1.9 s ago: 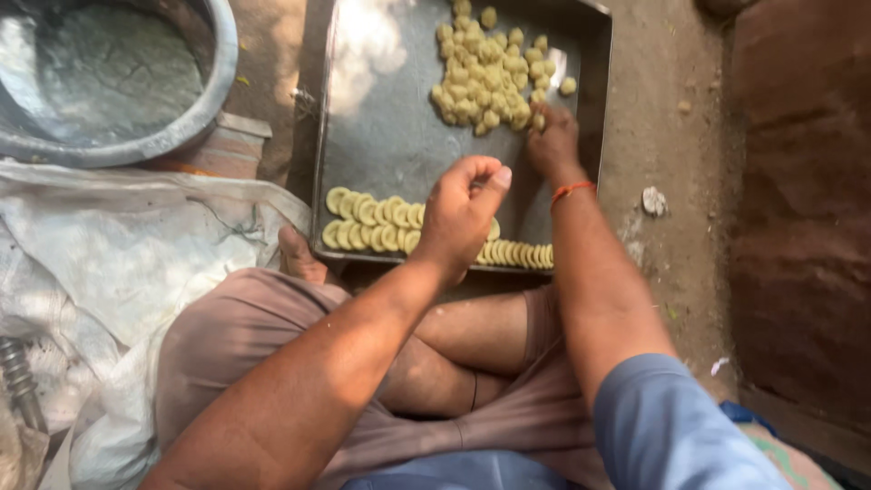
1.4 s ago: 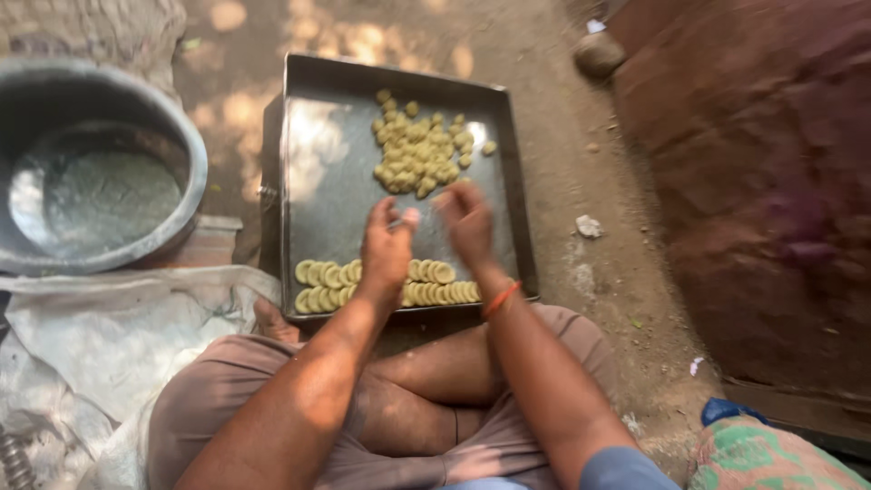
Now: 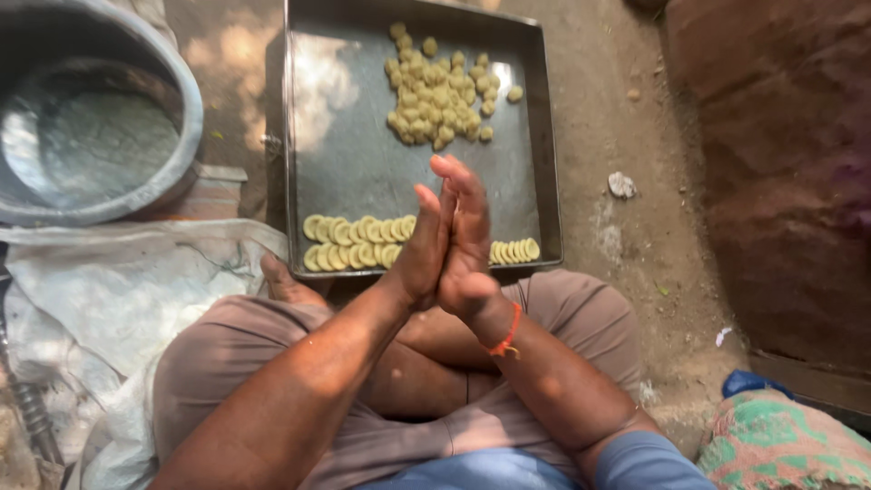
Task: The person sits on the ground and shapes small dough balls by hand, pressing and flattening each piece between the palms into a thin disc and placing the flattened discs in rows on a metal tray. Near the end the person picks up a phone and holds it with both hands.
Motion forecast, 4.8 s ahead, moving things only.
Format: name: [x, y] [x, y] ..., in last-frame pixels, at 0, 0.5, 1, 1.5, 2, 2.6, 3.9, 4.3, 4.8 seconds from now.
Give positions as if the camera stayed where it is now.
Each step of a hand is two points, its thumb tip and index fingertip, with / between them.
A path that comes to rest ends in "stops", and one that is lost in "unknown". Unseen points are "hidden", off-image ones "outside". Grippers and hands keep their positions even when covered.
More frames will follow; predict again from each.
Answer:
small yellow dough piece: hidden hidden [413, 208] [452, 259] [443, 288] [402, 238] [476, 232] stops
left hand: [418, 194]/[468, 174] [419, 196]/[477, 183] [386, 158]/[423, 133] [434, 173]/[477, 196] [417, 209]/[472, 197] [360, 152]/[400, 137] [433, 247]/[401, 188] [380, 318]/[350, 238] [334, 297]/[378, 244]
right hand: [504, 272]/[467, 152] [534, 245]/[486, 168] [424, 206]/[427, 187] [480, 210]/[463, 196] [528, 323]/[451, 229] [407, 233]/[418, 220] [409, 246]/[397, 249] [368, 293]/[363, 312] [373, 303]/[359, 298]

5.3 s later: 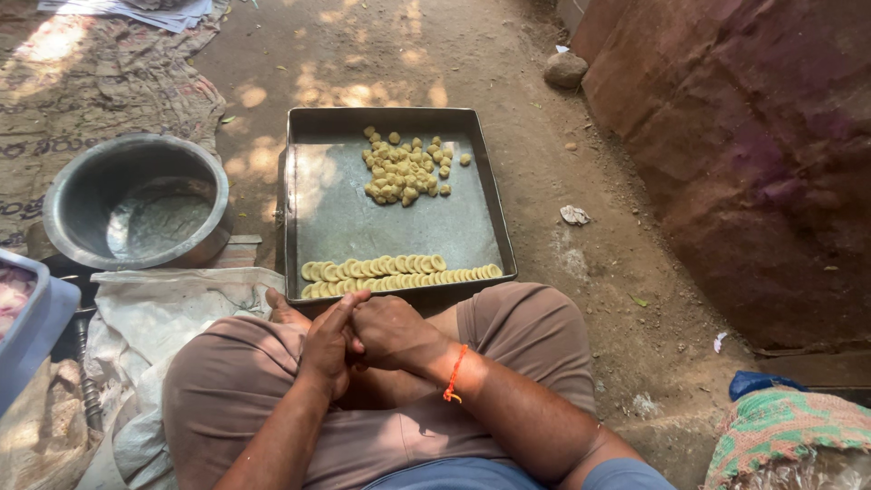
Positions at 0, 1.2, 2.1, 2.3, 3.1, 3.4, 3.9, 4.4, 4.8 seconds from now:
left hand: [346, 296]/[369, 295] [401, 342]/[397, 288] [404, 331]/[369, 263] [393, 333]/[374, 264] [401, 336]/[387, 281] [393, 332]/[386, 287] [329, 292]/[346, 332] [335, 286]/[364, 283] [396, 251]/[431, 260]
right hand: [353, 353]/[355, 333] [349, 323]/[360, 320] [359, 299]/[363, 271] [341, 317]/[342, 300] [346, 316]/[353, 303] [349, 309]/[357, 304] [341, 324]/[351, 315] [358, 303]/[363, 262] [378, 331]/[363, 243]

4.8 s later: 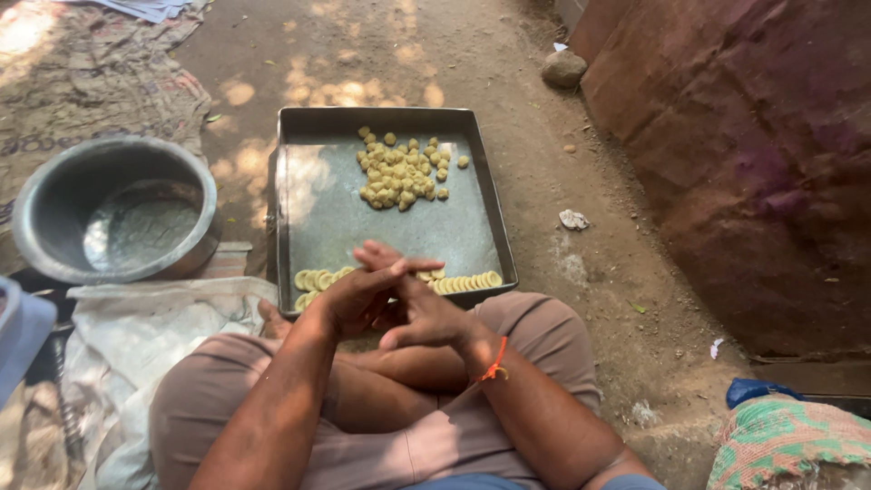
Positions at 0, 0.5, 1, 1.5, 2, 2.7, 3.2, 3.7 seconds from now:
left hand: [396, 263]/[431, 270] [410, 256]/[420, 260] [405, 252]/[425, 258] [460, 311]/[436, 233] [459, 320]/[447, 254] [451, 309]/[432, 247] [416, 244]/[377, 211] [422, 260]/[398, 230]
right hand: [380, 351]/[361, 255] [352, 311]/[364, 252] [352, 302]/[360, 252] [445, 237]/[424, 210] [427, 245]/[391, 232] [406, 257]/[396, 240] [426, 198]/[442, 169] [425, 196]/[431, 182]

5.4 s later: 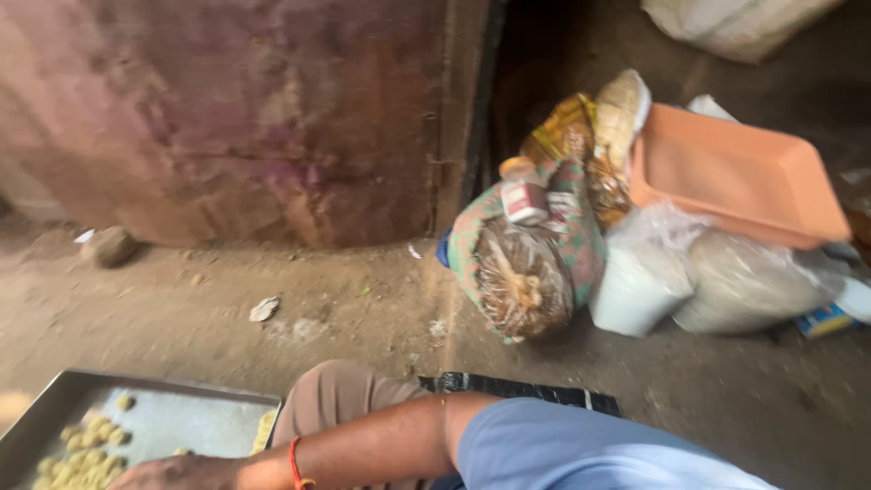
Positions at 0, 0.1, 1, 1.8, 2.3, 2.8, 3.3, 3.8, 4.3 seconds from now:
right hand: outside/[79, 489] outside outside outside outside outside outside outside [223, 462]/[213, 461]

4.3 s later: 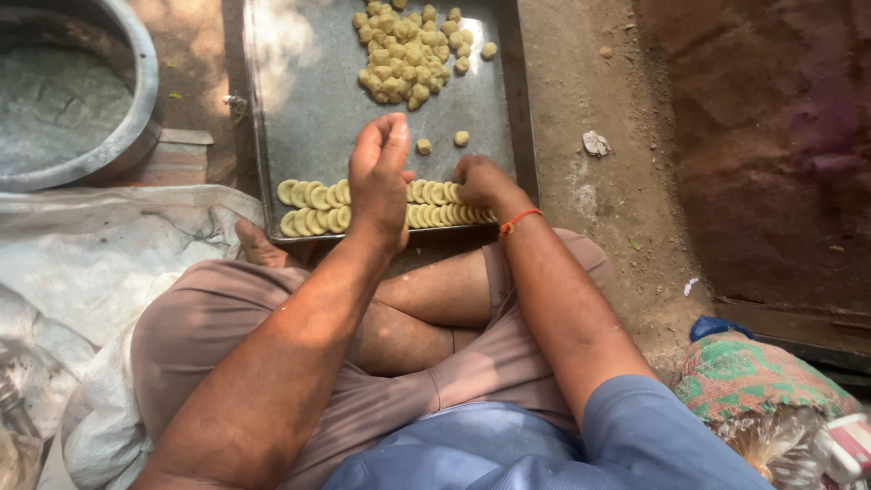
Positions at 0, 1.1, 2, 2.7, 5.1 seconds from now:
small yellow dough piece: [461, 137] [461, 137] [461, 137] [422, 145] hidden
left hand: [399, 127]/[404, 118] [330, 95]/[331, 93] [334, 153]/[328, 137] [378, 126]/[376, 121] [393, 154]/[402, 146]
right hand: [458, 186]/[454, 174] [792, 267]/[807, 259] unknown

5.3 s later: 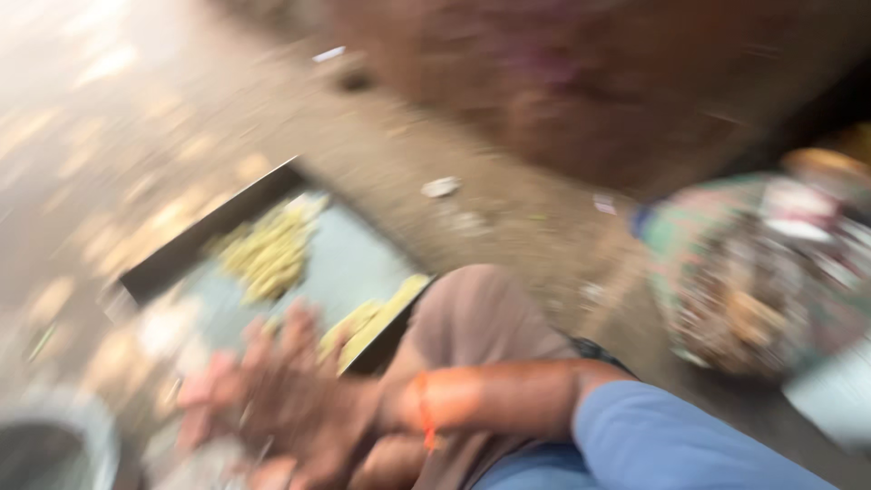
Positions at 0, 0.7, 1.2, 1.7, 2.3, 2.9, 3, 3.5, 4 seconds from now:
small yellow dough piece: hidden hidden hidden [319, 351] [368, 394] [342, 418] [339, 405] [343, 306] [387, 300]
left hand: [289, 361]/[304, 328] [291, 348]/[324, 285] [278, 366]/[326, 285] [224, 372]/[262, 296] [313, 337]/[368, 302] [311, 361]/[374, 296] [288, 358]/[368, 305] [251, 352]/[264, 329] [264, 343]/[276, 322]
right hand: [243, 419]/[220, 353] [296, 360]/[299, 283] [325, 340]/[301, 274] [314, 359]/[303, 344] [361, 369]/[320, 323] [307, 448]/[267, 401] [273, 395]/[278, 360] [346, 313]/[335, 304] [379, 296]/[371, 282]

